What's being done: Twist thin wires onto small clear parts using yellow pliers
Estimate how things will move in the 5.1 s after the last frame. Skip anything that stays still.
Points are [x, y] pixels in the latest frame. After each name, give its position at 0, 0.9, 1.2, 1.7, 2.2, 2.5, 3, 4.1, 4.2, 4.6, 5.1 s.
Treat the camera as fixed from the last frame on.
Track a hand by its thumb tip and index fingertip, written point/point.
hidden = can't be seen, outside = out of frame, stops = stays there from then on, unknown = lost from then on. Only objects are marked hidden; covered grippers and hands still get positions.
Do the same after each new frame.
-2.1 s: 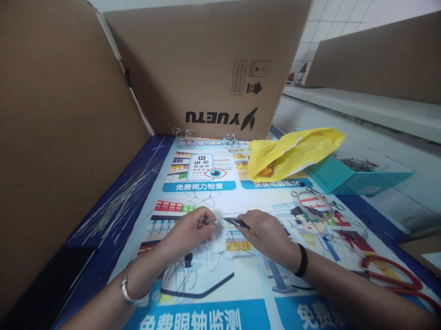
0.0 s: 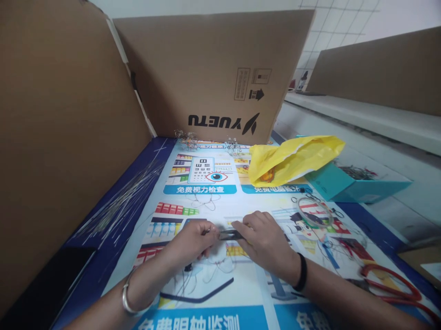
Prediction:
yellow-handled pliers: [236, 234] [235, 232] [235, 231] [235, 230] [235, 230] [235, 228] [237, 227] [238, 228] [238, 228] [242, 226] [239, 231]
thin wire loop piece: [216, 248] [216, 249] [216, 249] [217, 248] [218, 248] [219, 248] [221, 246] [227, 247] stops
left hand: [220, 232]/[214, 245] [219, 232]/[216, 240] [219, 232]/[216, 239] [220, 226]/[216, 238] [220, 228]/[218, 237] [220, 227]/[218, 238] [222, 226]/[220, 236] [228, 233]/[224, 243] [228, 233]/[225, 243] [226, 231]/[222, 242] [226, 233]/[223, 246]
right hand: [240, 234]/[234, 226] [243, 228]/[237, 221] [244, 228]/[237, 220] [243, 227]/[238, 222] [244, 228]/[237, 221] [244, 227]/[238, 222] [244, 226]/[239, 220] [242, 228]/[237, 226] [242, 230]/[238, 227] [244, 229]/[243, 227] [247, 226]/[241, 223]

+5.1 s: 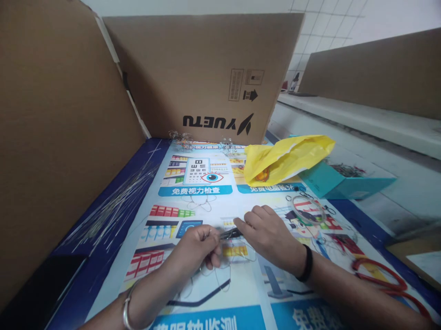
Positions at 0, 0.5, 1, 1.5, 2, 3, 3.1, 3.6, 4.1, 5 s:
yellow-handled pliers: [236, 232] [235, 231] [234, 232] [234, 231] [235, 232] [236, 234] [236, 234] [237, 235] [237, 231] [242, 223]
left hand: [222, 234]/[220, 248] [222, 235]/[217, 245] [220, 236]/[217, 245] [219, 237]/[217, 246] [220, 232]/[217, 242] [220, 235]/[217, 245] [220, 236]/[217, 245] [222, 240]/[219, 247] [221, 229]/[217, 240] [219, 230]/[220, 236]
right hand: [243, 226]/[237, 223] [243, 227]/[236, 221] [243, 227]/[236, 222] [242, 227]/[237, 224] [245, 231]/[240, 230] [247, 232]/[242, 235] [248, 233]/[242, 235] [251, 235]/[246, 238] [250, 232]/[244, 232] [250, 224]/[244, 220]

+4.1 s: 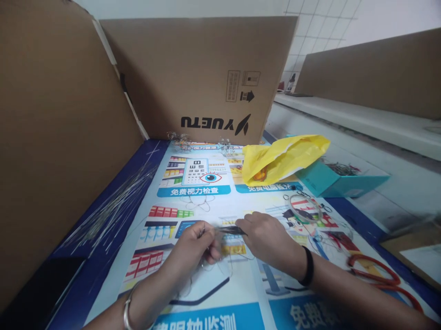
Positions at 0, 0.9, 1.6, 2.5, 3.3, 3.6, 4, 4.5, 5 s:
yellow-handled pliers: [236, 230] [240, 222] [238, 233] [238, 233] [237, 235] [235, 238] [234, 239] stops
left hand: [219, 229]/[215, 239] [218, 229]/[219, 236] [226, 238]/[218, 242] [226, 239]/[227, 242] [221, 243]/[217, 245] [220, 241]/[217, 246] [219, 244]/[218, 243] [215, 248]/[221, 250] [218, 241]/[218, 248]
right hand: [248, 231]/[242, 231] [248, 223]/[242, 219] [249, 234]/[248, 237] [248, 235]/[246, 237] [244, 235]/[245, 240] [242, 240]/[242, 243] [240, 240]/[239, 244] [236, 242]/[235, 244] [233, 241]/[234, 243]

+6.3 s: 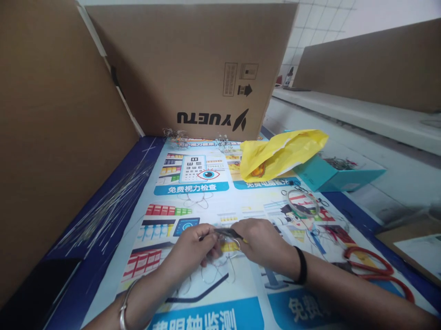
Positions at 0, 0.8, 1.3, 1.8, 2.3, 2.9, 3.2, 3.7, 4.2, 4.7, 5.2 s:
yellow-handled pliers: [232, 234] [231, 234] [231, 235] [228, 237] [229, 236] [229, 236] [230, 236] [228, 239] [226, 240] [232, 246] [231, 236]
thin wire loop piece: [221, 251] [219, 249] [219, 250] [222, 253] [222, 253] [223, 253] [223, 253] [223, 256] [224, 256] [222, 270] [222, 257]
left hand: [219, 235]/[219, 245] [220, 233]/[215, 244] [217, 234]/[215, 242] [217, 238]/[215, 245] [216, 237]/[215, 240] [218, 235]/[218, 243] [220, 238]/[217, 242] [215, 246]/[218, 242] [218, 243]/[221, 245] [228, 262]/[227, 267] [222, 244]/[222, 249]
right hand: [237, 237]/[238, 240] [231, 238]/[235, 242] [234, 239]/[235, 241] [233, 241]/[232, 245] [235, 240]/[234, 245] [233, 240]/[234, 245] [234, 240]/[234, 245] [231, 243]/[232, 247] [232, 246]/[231, 248] [237, 252]/[238, 254] [230, 241]/[237, 244]

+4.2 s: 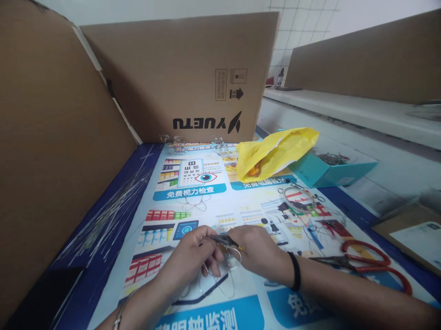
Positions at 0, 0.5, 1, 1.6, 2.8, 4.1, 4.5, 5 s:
yellow-handled pliers: [225, 241] [230, 247] [230, 237] [227, 238] [232, 234] [231, 246] [229, 248] [227, 247]
thin wire loop piece: [223, 257] [221, 270] [220, 257] [221, 255] [214, 253] [207, 264] stops
left hand: [216, 244]/[219, 246] [227, 262]/[225, 268] [220, 245]/[220, 250] [221, 235]/[218, 243] [216, 238]/[216, 245] [214, 250]/[217, 255] [214, 251]/[213, 259] [213, 248]/[209, 257]
right hand: [230, 246]/[230, 249] [235, 252]/[237, 254] [228, 242]/[236, 245] [227, 243]/[233, 247] [229, 240]/[238, 242] [232, 255]/[235, 253] [240, 245]/[240, 249] [241, 240]/[240, 248]

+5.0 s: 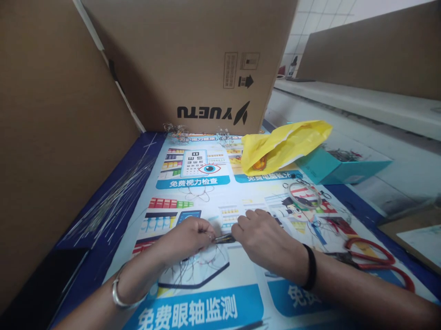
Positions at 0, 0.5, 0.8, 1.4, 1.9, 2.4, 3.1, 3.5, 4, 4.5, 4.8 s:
yellow-handled pliers: [229, 237] [229, 235] [230, 233] [232, 226] [231, 225] [231, 225] [231, 224] [234, 219] [231, 221] stops
thin wire loop piece: [207, 254] [207, 251] [210, 248] [214, 242] [215, 240] [215, 240] [216, 240] [218, 237] stops
left hand: [216, 237]/[211, 245] [218, 234]/[210, 240] [214, 232]/[212, 237] [214, 226]/[214, 233] [213, 224]/[213, 233] [213, 227]/[214, 234] [215, 222]/[214, 232] [214, 218]/[215, 224] [218, 222]/[215, 230] [218, 225]/[217, 233] [220, 221]/[218, 229]
right hand: [244, 232]/[242, 239] [243, 229]/[242, 235] [243, 229]/[241, 233] [246, 225]/[243, 228] [244, 223]/[242, 226] [244, 225]/[242, 227] [246, 225]/[243, 228] [242, 221]/[241, 223] [245, 221]/[241, 224] [243, 225]/[241, 228] [237, 227]/[239, 230]

